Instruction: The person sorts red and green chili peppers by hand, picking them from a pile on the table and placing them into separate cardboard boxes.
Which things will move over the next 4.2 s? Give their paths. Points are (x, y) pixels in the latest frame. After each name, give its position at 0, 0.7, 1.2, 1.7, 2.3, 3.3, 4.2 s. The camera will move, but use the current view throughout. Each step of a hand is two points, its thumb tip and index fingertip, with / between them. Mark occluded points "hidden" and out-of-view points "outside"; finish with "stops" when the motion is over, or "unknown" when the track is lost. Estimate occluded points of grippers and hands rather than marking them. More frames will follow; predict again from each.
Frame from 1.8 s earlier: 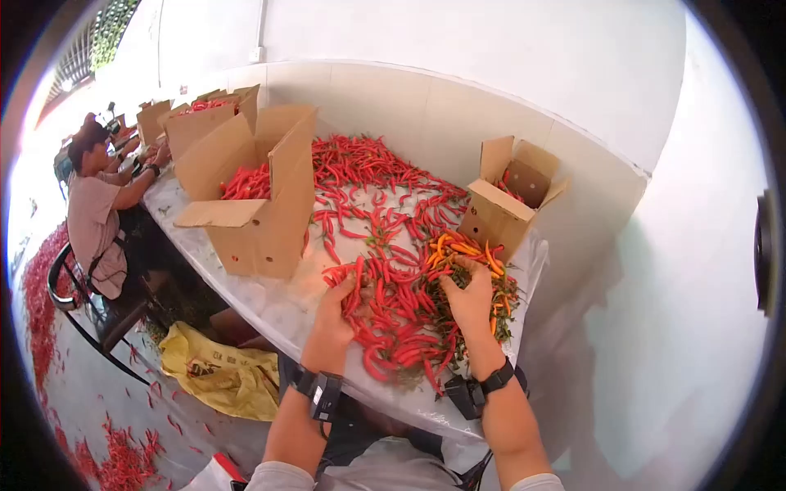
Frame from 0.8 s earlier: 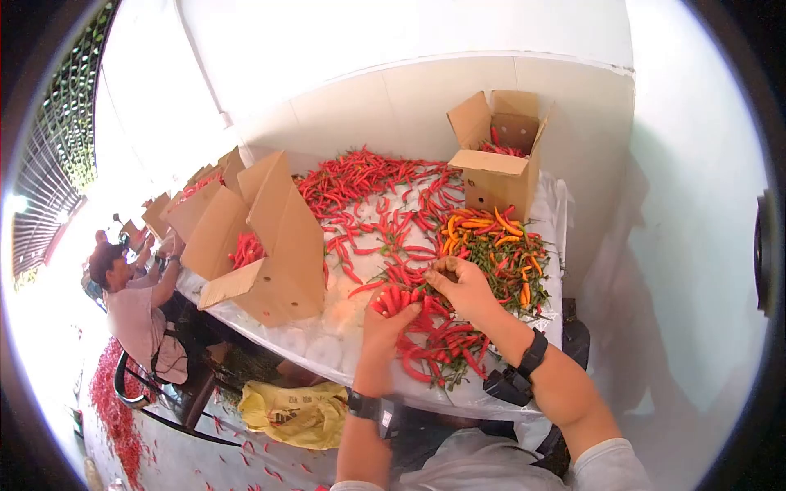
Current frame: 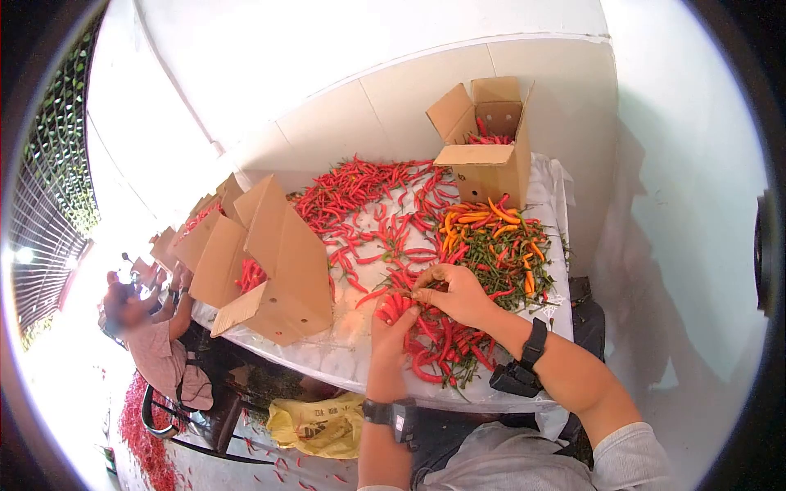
bunch of red chili peppers: (395, 308) (402, 314) (379, 307) (376, 306) (400, 310) (399, 313) (392, 311)
left hand: (415, 306)/(405, 294) (425, 321)/(423, 300) (397, 309)/(391, 294) (388, 305)/(388, 294) (419, 312)/(414, 296) (418, 317)/(412, 299) (406, 313)/(398, 296)
right hand: (416, 293)/(421, 290) (427, 302)/(434, 295) (459, 258)/(467, 252) (426, 303)/(443, 300) (415, 291)/(422, 292) (410, 288)/(424, 313) (417, 282)/(415, 278)

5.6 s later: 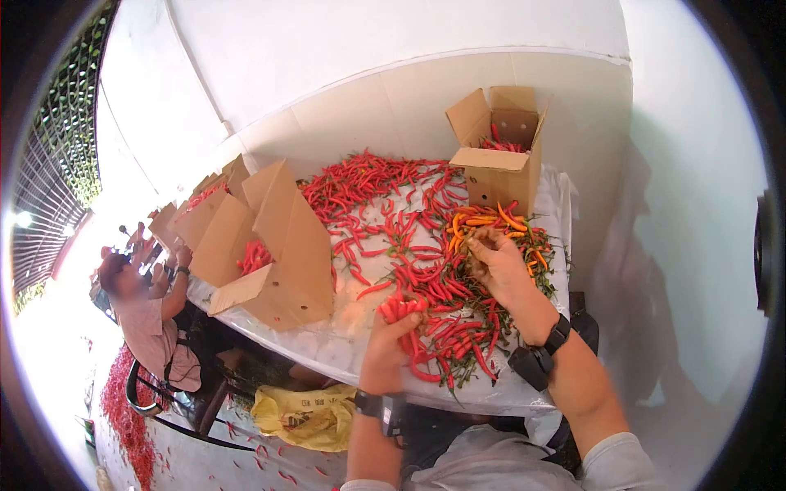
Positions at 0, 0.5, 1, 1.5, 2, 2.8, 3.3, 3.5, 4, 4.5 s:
bunch of red chili peppers: (402, 308) (372, 309) (369, 311) (372, 312) (399, 304) (385, 301) (375, 304) (376, 304) (396, 304) (401, 308)
left hand: (416, 316)/(410, 298) (368, 297)/(374, 287) (364, 297)/(368, 290) (373, 297)/(377, 288) (423, 307)/(412, 291) (405, 303)/(394, 288) (390, 298)/(385, 285) (394, 296)/(387, 283) (423, 310)/(409, 288) (426, 319)/(412, 293)
right hand: (467, 243)/(470, 238) (461, 292)/(464, 282) (436, 342)/(430, 334) (430, 309)/(429, 300) (424, 290)/(432, 285) (457, 260)/(460, 254) (432, 307)/(424, 296) (425, 286)/(429, 283) (417, 292)/(422, 293) (419, 289)/(418, 297)

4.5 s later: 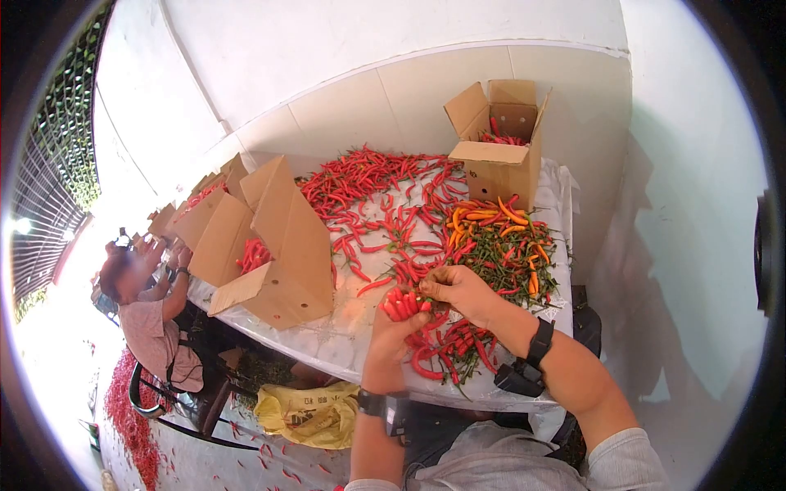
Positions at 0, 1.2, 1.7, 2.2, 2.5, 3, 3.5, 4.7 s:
bunch of red chili peppers: (402, 304) (377, 304) (380, 302) (400, 302) (402, 302) (400, 302) (393, 297) (402, 302)
left hand: (427, 315)/(413, 288) (379, 294)/(384, 284) (380, 293)/(388, 283) (417, 308)/(413, 287) (423, 312)/(417, 288) (422, 308)/(420, 287) (407, 300)/(402, 282) (424, 307)/(414, 285)
right hand: (420, 285)/(419, 292) (471, 339)/(481, 319) (446, 302)/(447, 293) (423, 286)/(428, 279) (426, 293)/(430, 285) (427, 299)/(429, 293) (464, 257)/(457, 244) (428, 292)/(439, 293)

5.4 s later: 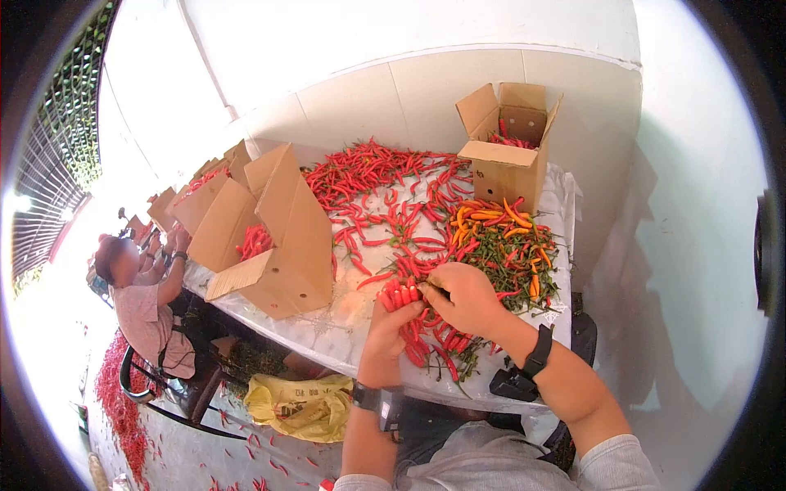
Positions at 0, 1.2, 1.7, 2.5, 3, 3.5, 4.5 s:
bunch of red chili peppers: (400, 298) (375, 294) (299, 294) hidden hidden hidden hidden
left hand: (419, 306)/(410, 283) (389, 290)/(387, 278) (317, 275)/(291, 272) (236, 214)/(211, 214) (420, 285)/(426, 278) (432, 293)/(434, 282) (419, 289)/(423, 281)
right hand: (426, 290)/(433, 290) (483, 246)/(489, 237) (422, 369)/(431, 354) (433, 285)/(441, 282) (440, 279)/(452, 278) (431, 284)/(452, 290) (432, 267)/(434, 280)

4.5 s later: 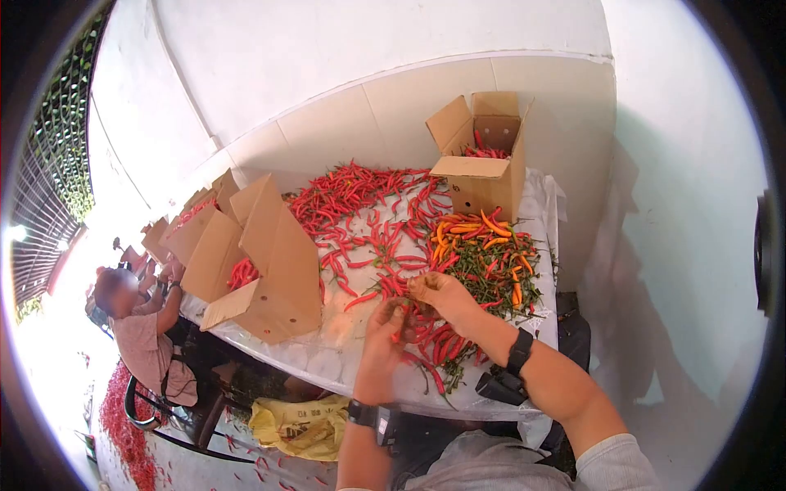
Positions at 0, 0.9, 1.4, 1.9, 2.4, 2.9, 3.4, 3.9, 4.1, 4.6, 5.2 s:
small bunch of red chili peppers: (398, 329) (402, 325) (385, 311) (385, 313) (395, 314) (403, 319) (389, 312) (384, 316) (380, 316) (379, 316) (387, 319)
left hand: (398, 307)/(403, 299) (416, 315)/(415, 305) (393, 302)/(391, 297) (393, 306)/(395, 304) (404, 304)/(406, 298) (420, 315)/(419, 306) (401, 306)/(399, 303) (398, 307)/(395, 303) (393, 305)/(392, 301) (397, 307)/(390, 298) (401, 315)/(403, 302)
right hand: (409, 286)/(412, 298) (410, 294)/(408, 300) (453, 263)/(454, 252) (435, 297)/(438, 290) (415, 290)/(421, 288) (411, 293)/(421, 300) (456, 262)/(459, 249) (438, 285)/(442, 278) (424, 280)/(424, 279) (407, 309)/(410, 305) (406, 310)/(422, 305)

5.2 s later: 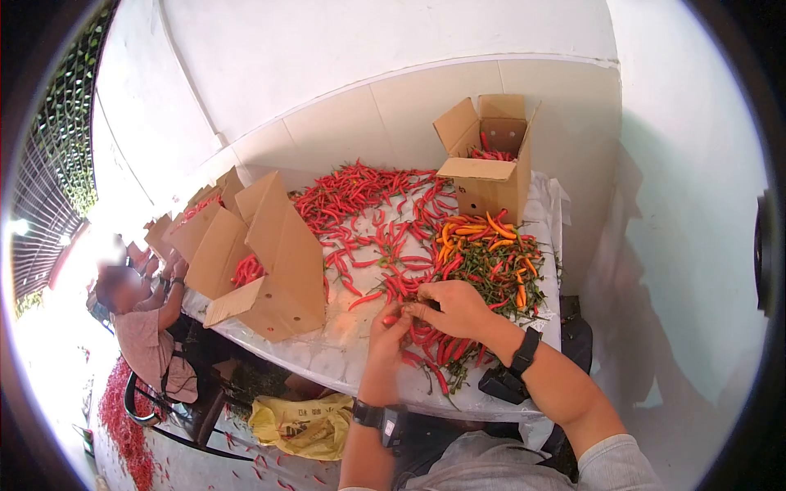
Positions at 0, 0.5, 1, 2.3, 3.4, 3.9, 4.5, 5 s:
left hand: (406, 315)/(408, 302) (413, 318)/(414, 304) (390, 305)/(399, 299) (399, 304)/(398, 303) (418, 324)/(423, 318) (392, 306)/(403, 307) (394, 303)/(397, 305) (404, 305)/(403, 299)
right hand: (412, 310)/(427, 305) (415, 301)/(424, 309) (445, 267)/(451, 264) (410, 317)/(418, 311) (409, 306)/(414, 320) (440, 276)/(459, 273) (470, 321)/(468, 316) (418, 302)/(434, 305)

